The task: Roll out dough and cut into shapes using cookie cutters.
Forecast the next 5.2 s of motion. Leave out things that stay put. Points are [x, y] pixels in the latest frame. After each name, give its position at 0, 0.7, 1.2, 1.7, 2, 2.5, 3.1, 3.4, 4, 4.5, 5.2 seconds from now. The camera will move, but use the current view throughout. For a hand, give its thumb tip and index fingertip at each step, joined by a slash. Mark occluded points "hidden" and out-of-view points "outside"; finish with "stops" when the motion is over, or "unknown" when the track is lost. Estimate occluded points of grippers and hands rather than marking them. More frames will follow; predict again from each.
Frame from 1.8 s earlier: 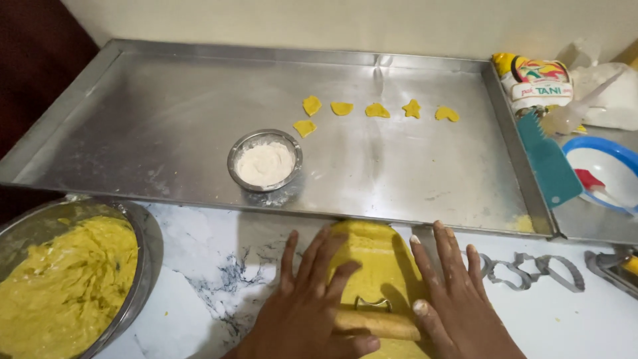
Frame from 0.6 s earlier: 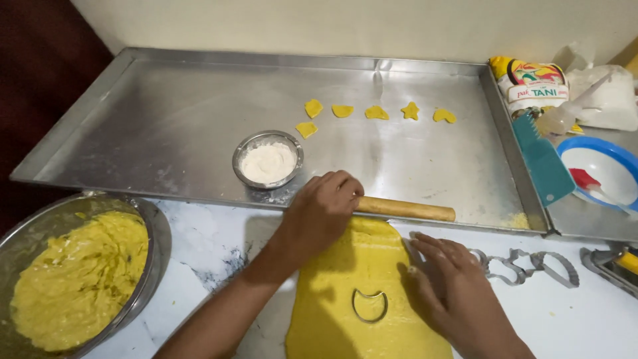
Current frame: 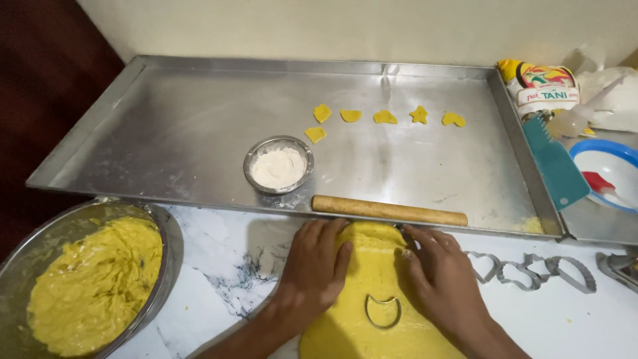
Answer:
large piece of yellow dough: [377, 304] [377, 301] [378, 306] [377, 314] [377, 318] [377, 320] stops
left hand: [350, 246]/[342, 222] [357, 251]/[351, 231] [350, 245]/[357, 236] [364, 261]/[363, 241] [366, 264]/[363, 253] [368, 281]/[369, 255] [364, 286]/[365, 265] [363, 276]/[363, 265] [365, 290]/[365, 266] [365, 277]/[362, 259] [364, 277]/[362, 256]
right hand: [406, 253]/[410, 228] [394, 257]/[395, 237] [395, 258]/[390, 240] [389, 267]/[381, 242] [386, 275]/[377, 241] [392, 288]/[382, 255] [404, 290]/[394, 267] [405, 287]/[388, 257] [406, 291]/[391, 265] [405, 284]/[399, 264] [414, 290]/[411, 275]

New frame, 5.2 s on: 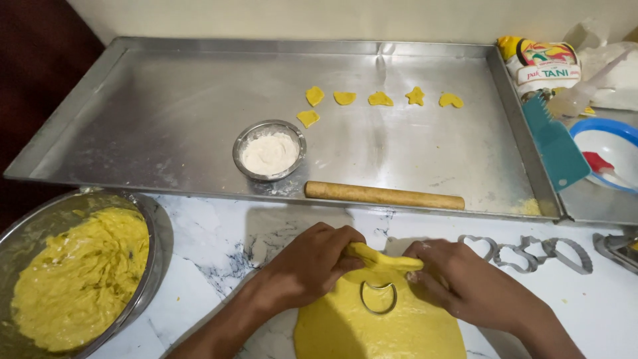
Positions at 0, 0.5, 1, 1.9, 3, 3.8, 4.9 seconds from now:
large piece of yellow dough: [377, 314] [379, 316] [374, 323] [368, 335] [354, 330] [356, 332] [361, 331]
left hand: [361, 268]/[359, 247] [359, 273]/[354, 250] outside/[345, 351] [339, 281]/[344, 243] [324, 250]/[313, 235] [310, 275]/[320, 252] outside/[335, 319]
right hand: [411, 280]/[408, 266] [417, 284]/[411, 268] [436, 348]/[431, 329] [428, 333]/[421, 281] [416, 344]/[413, 309] [410, 356]/[413, 305] outside/[407, 351]

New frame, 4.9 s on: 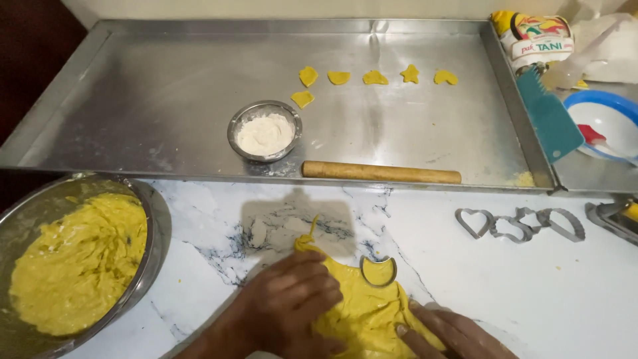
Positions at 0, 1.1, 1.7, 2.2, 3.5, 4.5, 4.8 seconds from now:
large piece of yellow dough: [361, 309] [370, 309] [360, 309] [313, 309] [329, 273] [313, 259] [325, 257]
left hand: [348, 342]/[335, 296] [363, 341]/[368, 321] [358, 350]/[356, 307] [264, 281]/[262, 231] [289, 271]/[293, 259] [235, 236]/[249, 218] [233, 236]/[248, 221]
right hand: [425, 347]/[406, 327] [413, 333]/[418, 295] [402, 343]/[398, 316] [296, 308]/[283, 282] [324, 248]/[318, 242] [287, 283]/[282, 263] [284, 258]/[275, 238]

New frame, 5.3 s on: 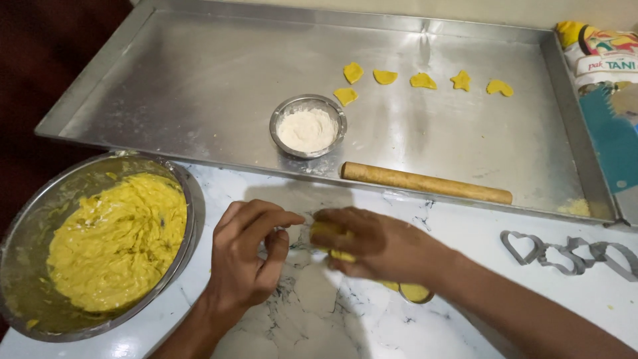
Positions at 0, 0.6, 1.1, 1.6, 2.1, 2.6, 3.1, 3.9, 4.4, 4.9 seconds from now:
large piece of yellow dough: [349, 249] [345, 235] [363, 238] [337, 255] [328, 251] [341, 242] stops
crescent metal cookie cutter: [417, 289] [417, 289] [417, 289] [417, 289] [417, 289] [417, 289] [418, 291] [488, 265] [499, 264] [499, 264]
left hand: [278, 233]/[296, 219] [282, 234]/[299, 222] [282, 231]/[297, 221] [279, 220]/[291, 215] [270, 214]/[277, 212] [288, 214]/[287, 203] [294, 211]/[294, 206] [292, 210]/[296, 210] stops
right hand: [331, 271]/[318, 244] [341, 280]/[320, 241] [351, 220]/[338, 216] [314, 247]/[320, 239] [313, 246]/[304, 220] [381, 267]/[365, 238] [420, 316]/[418, 272] [484, 291]/[485, 253] [630, 154]/outside unknown

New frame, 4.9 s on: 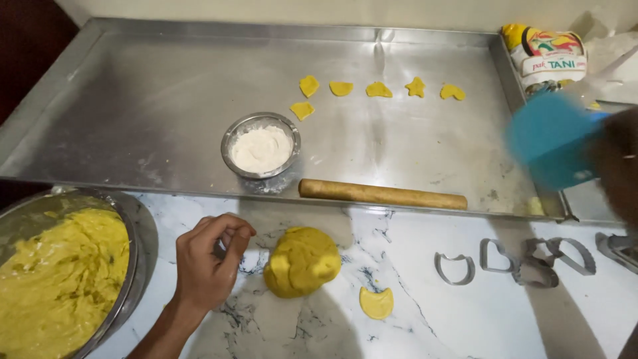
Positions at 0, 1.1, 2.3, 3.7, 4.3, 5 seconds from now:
smooth blue plastic dough scraper: hidden [388, 233] [384, 262] [378, 259] [377, 266] [385, 257]
left hand: [247, 228]/[249, 231] [243, 227]/[247, 230] [244, 227]/[249, 232] [246, 228]/[251, 233] [289, 283]/[267, 223] [303, 304]/[283, 219]

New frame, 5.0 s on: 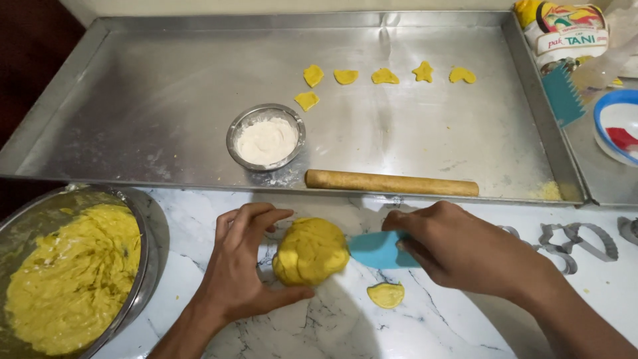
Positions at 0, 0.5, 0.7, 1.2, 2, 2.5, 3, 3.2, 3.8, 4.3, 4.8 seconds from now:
crescent dough cutout: [386, 294] [386, 294] [386, 294] [386, 294] [385, 295] [383, 296] [391, 284] [390, 198] [347, 93] stops
smooth blue plastic dough scraper: [391, 249] [387, 253] [382, 265] [383, 266] [381, 264] [376, 263] [394, 246] [401, 162] [349, 65] [344, 72] [338, 71]
left hand: [309, 296]/[288, 211] [309, 295]/[285, 215] [309, 295]/[286, 215] [308, 295]/[285, 216] [309, 294]/[286, 216] [308, 294]/[286, 216] [308, 291]/[288, 214] [307, 284]/[286, 212] [289, 241]/[278, 203] [279, 226]/[283, 211] [280, 226]/[282, 211]
right hand: [400, 253]/[385, 238] [396, 253]/[380, 236] [393, 261]/[374, 241] [394, 267]/[376, 246] [390, 267]/[372, 242] [379, 300]/[360, 237] [403, 286]/[389, 220] [396, 200]/[387, 157] [351, 88]/[345, 48] [349, 95]/[341, 60] [345, 85]/[338, 74]

